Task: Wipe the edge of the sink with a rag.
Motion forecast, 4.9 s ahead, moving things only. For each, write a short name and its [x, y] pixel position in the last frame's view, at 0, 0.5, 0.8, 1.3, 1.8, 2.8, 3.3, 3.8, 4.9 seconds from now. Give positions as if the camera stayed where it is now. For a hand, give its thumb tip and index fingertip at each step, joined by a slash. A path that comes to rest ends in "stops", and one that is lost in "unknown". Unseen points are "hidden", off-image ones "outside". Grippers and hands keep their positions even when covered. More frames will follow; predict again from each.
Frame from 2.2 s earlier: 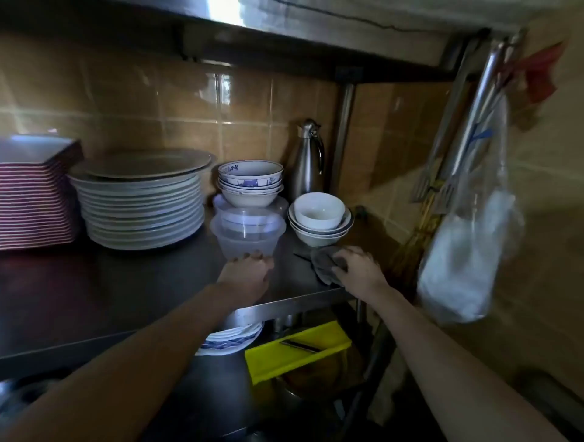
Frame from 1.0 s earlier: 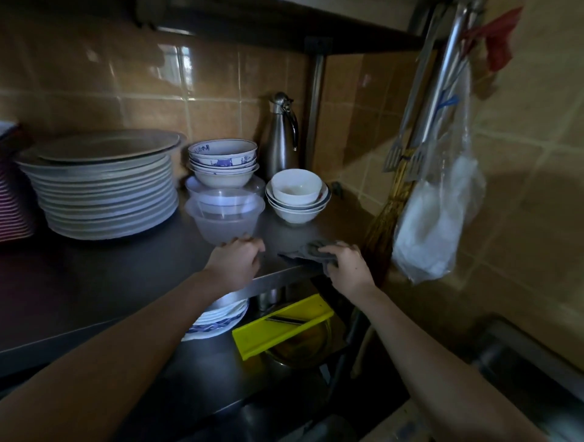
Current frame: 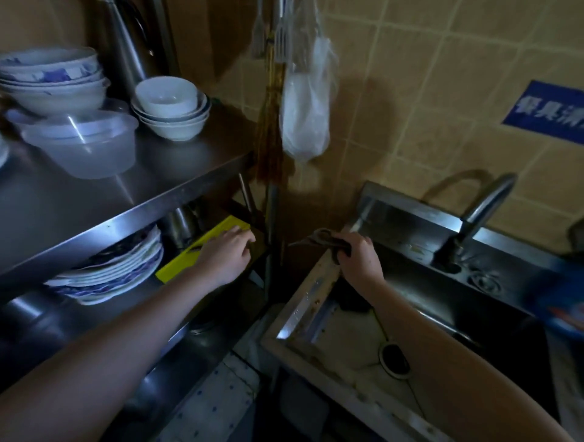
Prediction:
gray rag: [327, 242] [337, 268] [327, 270] [329, 254] [341, 240] [404, 241] [397, 242] [414, 248] [353, 233]
left hand: [249, 246]/[254, 237] [269, 267]/[273, 259] [274, 269]/[276, 263] [283, 261]/[286, 255] [298, 247]/[302, 241] [335, 239]/[335, 237] [337, 241]/[337, 238] [336, 244]/[338, 242] [318, 244]/[320, 239]
right hand: [340, 250]/[333, 232] [350, 275]/[341, 258] [338, 276]/[327, 261] [341, 263]/[333, 250] [343, 252]/[335, 240] [400, 252]/[400, 241] [391, 257]/[393, 244] [409, 262]/[412, 246] [356, 244]/[347, 231]

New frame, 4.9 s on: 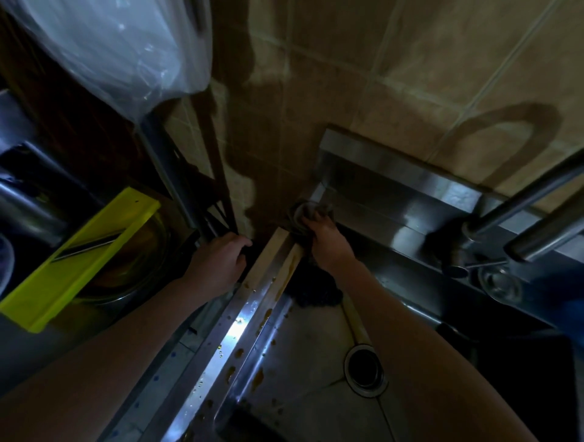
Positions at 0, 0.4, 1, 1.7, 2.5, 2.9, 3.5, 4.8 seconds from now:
gray rag: [308, 218] [330, 208] [285, 243] [243, 307] [219, 347] [233, 315] [181, 440] [197, 404]
left hand: [243, 252]/[251, 238] [229, 256]/[239, 242] [204, 302]/[209, 286] [149, 361]/[163, 341] [117, 410]/[133, 384] [98, 422]/[113, 394] outside [135, 408]/[149, 372]
right hand: [312, 236]/[300, 214] [325, 227]/[325, 203] [296, 263]/[280, 241] [253, 339]/[228, 302] [221, 392]/[203, 349] [248, 337]/[218, 312] outside [212, 430]/[183, 403]

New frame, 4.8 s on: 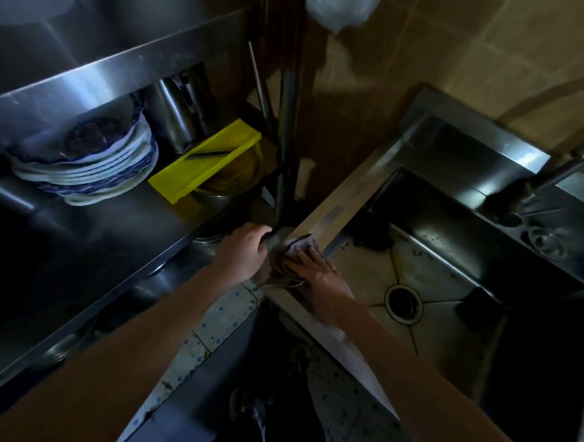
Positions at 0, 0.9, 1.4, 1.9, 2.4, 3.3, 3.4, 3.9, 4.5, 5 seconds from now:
gray rag: [295, 259] [362, 182] [358, 183] [320, 223] [292, 260] [305, 301] [306, 303] [324, 312] [377, 362] [341, 323]
left hand: [262, 242]/[270, 225] [310, 218]/[314, 203] [303, 223]/[302, 206] [270, 257]/[271, 242] [249, 279]/[252, 261] [267, 282]/[278, 268] [269, 281]/[279, 267] [276, 287]/[287, 268] [278, 289]/[287, 274] [289, 303]/[297, 288]
right hand: [302, 278]/[286, 255] [358, 194]/[351, 174] [353, 195]/[346, 175] [322, 231]/[314, 214] [296, 273]/[292, 249] [296, 313]/[278, 307] [289, 306]/[283, 311] [308, 319]/[313, 300] [360, 368]/[366, 348] [317, 324]/[323, 306]

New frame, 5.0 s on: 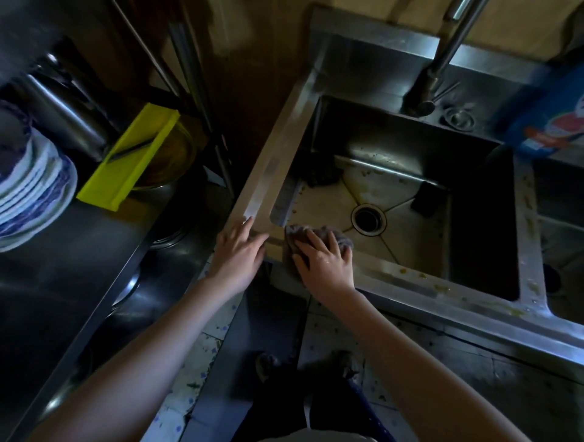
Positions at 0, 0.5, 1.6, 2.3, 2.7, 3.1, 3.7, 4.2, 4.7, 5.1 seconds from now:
gray rag: [315, 245] [327, 249] [400, 274] [422, 279] [482, 298] [444, 285] [521, 301] [527, 297] [522, 300] [518, 275]
left hand: [263, 248]/[266, 233] [251, 243]/[249, 224] [292, 255]/[291, 247] [348, 270]/[344, 247] [375, 283]/[369, 251] [388, 286]/[381, 255] [428, 285]/[420, 260] [451, 294]/[444, 267] [452, 299]/[447, 279] [472, 296]/[457, 275]
right hand: [294, 254]/[295, 239] [311, 259]/[308, 242] [383, 283]/[381, 267] [406, 291]/[400, 272] [461, 312]/[458, 294] [427, 301]/[420, 280] [523, 340]/[513, 321] [538, 339]/[533, 300] [526, 317]/[514, 297] [526, 289]/[511, 277]

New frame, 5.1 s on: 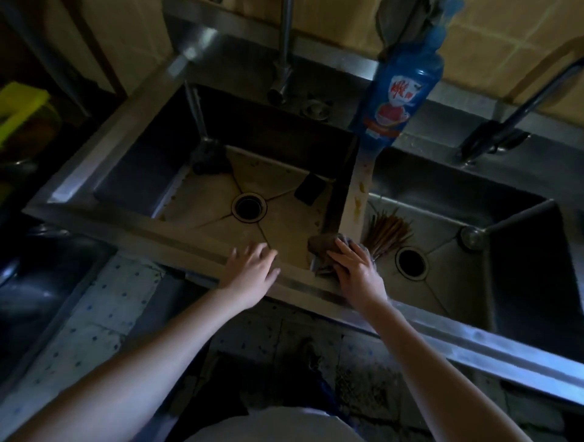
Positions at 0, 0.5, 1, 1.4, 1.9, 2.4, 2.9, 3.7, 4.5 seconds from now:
gray rag: [333, 251] [344, 217] [342, 230] [354, 179] [356, 172] [349, 181] [349, 194] [349, 200] [341, 254]
left hand: [279, 268]/[277, 251] [310, 272]/[295, 260] [323, 261]/[306, 252] [309, 251]/[297, 243] [304, 242]/[292, 236] [298, 248]/[286, 244] [298, 244]/[286, 238] [295, 264]/[281, 262] [264, 272]/[255, 263]
right hand: [336, 263]/[329, 253] [346, 230]/[338, 216] [345, 238]/[334, 227] [368, 191]/[345, 182] [349, 181]/[356, 159] [352, 186]/[349, 176] [359, 204]/[359, 196] [356, 210]/[347, 192] [333, 273]/[330, 251]

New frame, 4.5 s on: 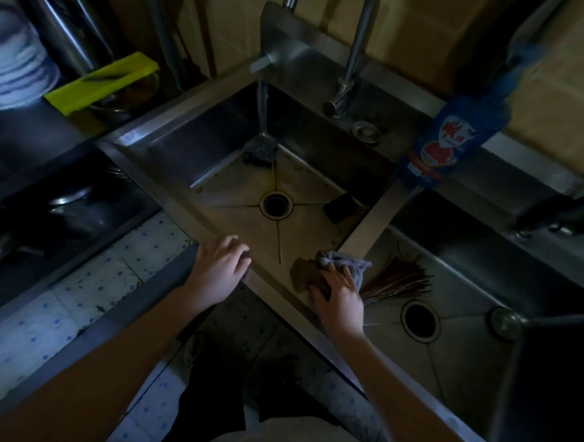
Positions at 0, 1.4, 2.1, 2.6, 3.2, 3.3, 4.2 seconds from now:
gray rag: [330, 272] [256, 239] [255, 240] [232, 220] [261, 246] [273, 256] [189, 184]
left hand: [249, 258]/[246, 249] [195, 213]/[186, 193] [194, 203]/[187, 189] [177, 197]/[169, 184] [183, 200]/[177, 185] [184, 200]/[177, 185] [171, 189]/[164, 175]
right hand: [315, 286]/[321, 265] [245, 226]/[242, 235] [250, 239]/[249, 242] [226, 217]/[219, 217] [257, 247]/[253, 245] [270, 259]/[267, 259] [190, 186]/[184, 183]

